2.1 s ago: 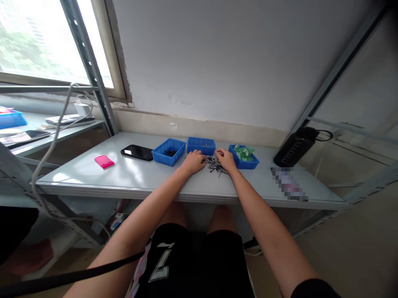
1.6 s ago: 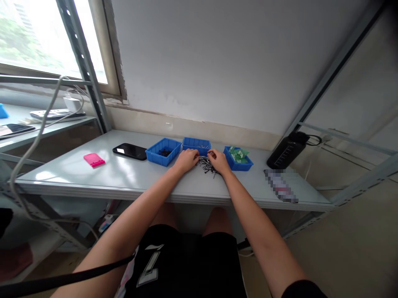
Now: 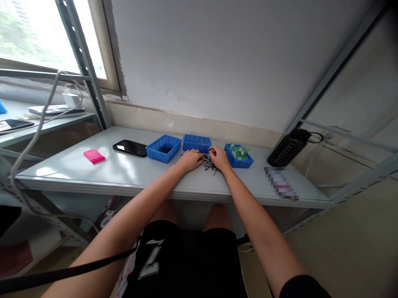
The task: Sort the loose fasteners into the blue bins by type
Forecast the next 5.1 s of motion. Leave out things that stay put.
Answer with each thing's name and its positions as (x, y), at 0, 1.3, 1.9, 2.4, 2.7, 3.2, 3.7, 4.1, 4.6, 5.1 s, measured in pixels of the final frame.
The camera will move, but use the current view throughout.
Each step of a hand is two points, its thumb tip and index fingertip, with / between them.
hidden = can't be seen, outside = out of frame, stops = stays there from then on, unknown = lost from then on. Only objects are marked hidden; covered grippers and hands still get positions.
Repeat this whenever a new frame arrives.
long silver screw: hidden hidden (203, 151) (203, 151) (203, 151) (203, 151) (202, 139) hidden hidden hidden
left hand: (204, 161)/(203, 156) (202, 152)/(201, 147) (199, 154)/(198, 151) (200, 152)/(199, 148) (201, 152)/(200, 147) unknown
right hand: (207, 152)/(208, 149) (203, 156)/(203, 152) (205, 153)/(205, 149) (204, 155)/(205, 152) (204, 155)/(204, 152) (204, 152)/(204, 149) (203, 140)/(205, 137) (207, 140)/(209, 137) (212, 148)/(213, 146) (206, 155)/(206, 152)

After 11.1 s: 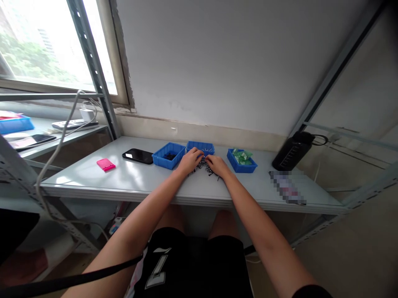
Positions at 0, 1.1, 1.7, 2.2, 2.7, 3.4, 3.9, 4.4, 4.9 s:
right hand: (204, 162)/(204, 158) (207, 157)/(207, 153) (207, 156)/(208, 153) (205, 158)/(205, 154) (207, 157)/(207, 153) (209, 156)/(210, 150) stops

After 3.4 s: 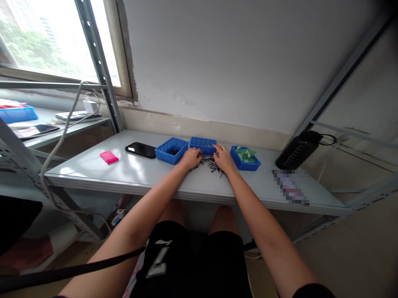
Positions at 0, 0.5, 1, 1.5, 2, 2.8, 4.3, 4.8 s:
right hand: (212, 152)/(213, 146) (213, 152)/(215, 146) (214, 152)/(217, 147) (213, 151)/(215, 146) (209, 155)/(210, 151) (208, 156)/(208, 153) (208, 154)/(208, 150) (207, 158)/(207, 154)

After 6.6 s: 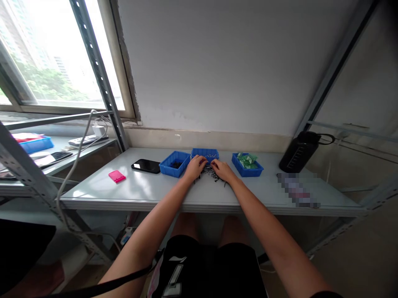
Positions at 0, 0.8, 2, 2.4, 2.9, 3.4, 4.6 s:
right hand: (210, 166)/(209, 163) (211, 164)/(211, 160) (219, 155)/(220, 152) (216, 156)/(217, 154) unknown

